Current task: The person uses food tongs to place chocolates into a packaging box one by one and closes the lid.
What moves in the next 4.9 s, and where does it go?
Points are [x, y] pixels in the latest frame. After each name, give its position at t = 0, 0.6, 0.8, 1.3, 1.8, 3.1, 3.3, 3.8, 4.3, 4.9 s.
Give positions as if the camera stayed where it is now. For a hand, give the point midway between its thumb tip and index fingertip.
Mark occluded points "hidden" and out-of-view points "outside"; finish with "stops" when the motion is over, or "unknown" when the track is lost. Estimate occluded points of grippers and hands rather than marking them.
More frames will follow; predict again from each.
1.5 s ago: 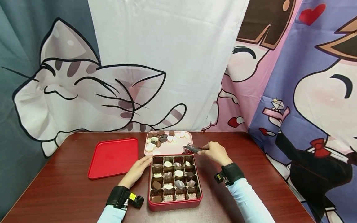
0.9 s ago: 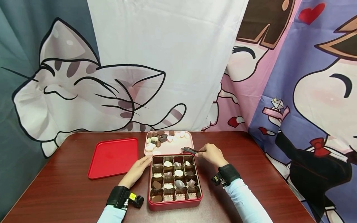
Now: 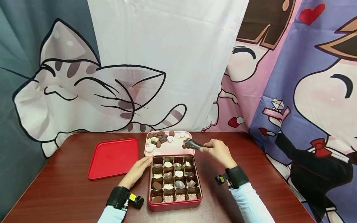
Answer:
metal food tongs: [195, 145] [189, 158] [186, 165] [184, 185] [181, 177] [167, 144] [166, 145] [164, 145] [163, 145] [172, 143]
dark oval chocolate: [185, 147] [178, 161] [174, 170] [171, 195] [169, 198] stops
right hand: [197, 150] [192, 161] [189, 169] [186, 185] [185, 177] [169, 150] [167, 148] [164, 148] [164, 149] [172, 146]

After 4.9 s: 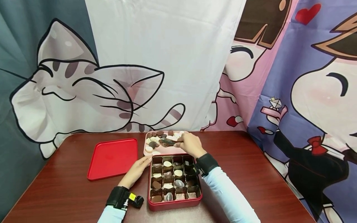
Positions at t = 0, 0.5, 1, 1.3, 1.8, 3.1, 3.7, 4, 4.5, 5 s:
metal food tongs: [171, 142] [179, 146] [189, 160] [196, 174] [197, 181] [170, 146] [162, 147] [160, 148] stops
white square chocolate: hidden hidden [173, 161] [179, 179] [180, 193] stops
right hand: [171, 146] [181, 148] [194, 161] [201, 173] [202, 180] [172, 149] [164, 151] [162, 152] stops

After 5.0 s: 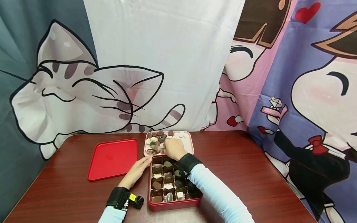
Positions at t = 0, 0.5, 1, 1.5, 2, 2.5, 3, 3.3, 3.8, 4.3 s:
metal food tongs: [158, 149] [161, 147] [161, 147] [162, 146] [168, 142] [181, 147] [195, 166] [198, 178] [201, 185] [202, 181]
white oval chocolate: hidden hidden hidden hidden hidden hidden hidden [193, 185] [193, 195] [193, 195]
right hand: [161, 151] [162, 151] [162, 151] [163, 150] [169, 146] [182, 150] [197, 169] [201, 181] [202, 190] [203, 185]

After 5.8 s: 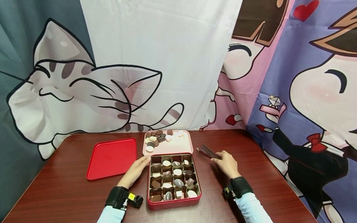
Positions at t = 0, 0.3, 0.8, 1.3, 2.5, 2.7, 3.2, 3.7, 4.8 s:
metal food tongs: [211, 154] [210, 157] [210, 157] [210, 158] [213, 162] stops
red square tin lid: [112, 159] [112, 159] [112, 159] [112, 159] [112, 159] [110, 160] [115, 133] [142, 135] [176, 157]
left hand: [147, 157] [147, 157] [147, 158] [146, 156] [131, 169] [127, 169] [107, 153] [117, 139] [151, 157]
right hand: [209, 157] [209, 159] [209, 160] [208, 155] [186, 158] [186, 159] unknown

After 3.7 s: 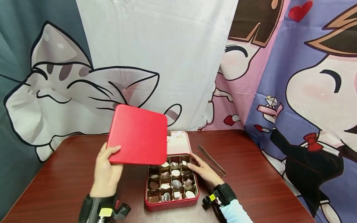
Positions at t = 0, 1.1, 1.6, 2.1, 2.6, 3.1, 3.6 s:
red square tin lid: [139, 136] [173, 157] [170, 172] [171, 177] stops
left hand: [115, 140] [149, 158] [146, 173] [146, 179] [146, 178] [146, 168] [146, 167]
right hand: [185, 157] [189, 152] [186, 165] [186, 171] [185, 171] [184, 164] [183, 161]

